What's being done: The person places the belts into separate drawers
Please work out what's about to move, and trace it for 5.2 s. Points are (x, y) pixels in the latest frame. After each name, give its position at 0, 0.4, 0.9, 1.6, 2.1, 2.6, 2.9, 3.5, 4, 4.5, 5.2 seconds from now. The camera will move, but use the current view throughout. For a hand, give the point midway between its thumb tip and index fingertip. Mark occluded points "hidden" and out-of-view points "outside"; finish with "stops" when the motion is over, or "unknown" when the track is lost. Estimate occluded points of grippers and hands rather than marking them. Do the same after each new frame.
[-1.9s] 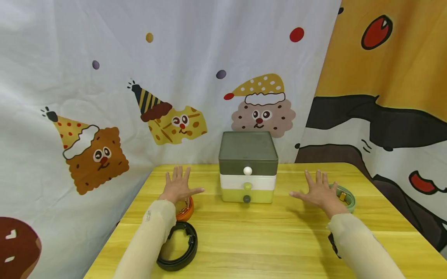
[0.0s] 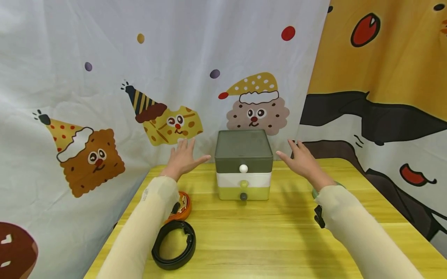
right hand: (285, 145) (278, 145) (275, 144) (271, 143) (270, 144) stops

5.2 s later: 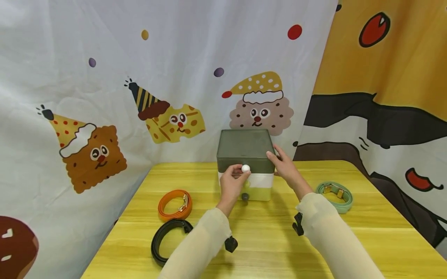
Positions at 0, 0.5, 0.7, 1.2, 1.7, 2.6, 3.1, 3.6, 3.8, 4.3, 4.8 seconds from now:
left hand: (248, 169) (248, 169) (248, 169) (248, 167) (247, 169) (247, 173) (247, 176) (247, 178) (247, 179) (248, 181) (248, 184)

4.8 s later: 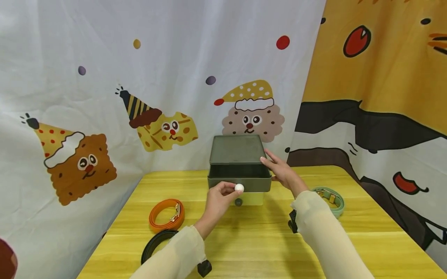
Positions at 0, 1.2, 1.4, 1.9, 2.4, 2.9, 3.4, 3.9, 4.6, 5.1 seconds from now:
left hand: (241, 190) (241, 195) (241, 195) (241, 197) (237, 197) (213, 192) (193, 194) (175, 206) (155, 228) (159, 236)

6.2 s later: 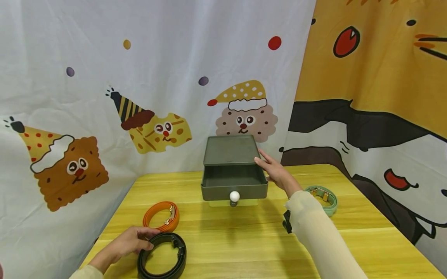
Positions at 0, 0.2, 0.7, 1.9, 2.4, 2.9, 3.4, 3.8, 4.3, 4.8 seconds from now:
coiled black belt: (162, 257) (164, 254) (167, 236) (175, 183) (197, 170) (216, 169) (227, 173) (229, 175) (232, 175) (234, 176)
left hand: (157, 242) (158, 239) (160, 221) (164, 172) (186, 160) (205, 160) (215, 164) (217, 166) (218, 168) (223, 164)

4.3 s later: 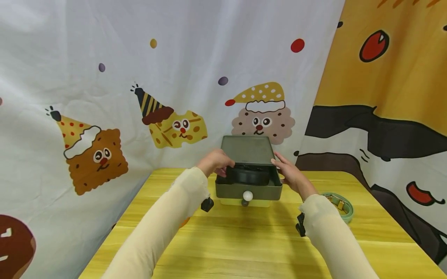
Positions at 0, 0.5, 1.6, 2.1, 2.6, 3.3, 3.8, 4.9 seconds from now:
left hand: (233, 167) (238, 164) (239, 165) (240, 164) (239, 168) (240, 179) (244, 191) (249, 198)

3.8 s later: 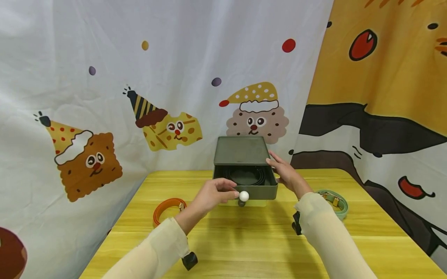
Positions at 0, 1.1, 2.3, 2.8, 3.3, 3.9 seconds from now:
dark green drawer with white knob: (244, 185) (244, 185) (244, 182) (244, 180) (243, 176) (243, 174)
left hand: (239, 192) (245, 198) (245, 192) (245, 187) (244, 182) (244, 177)

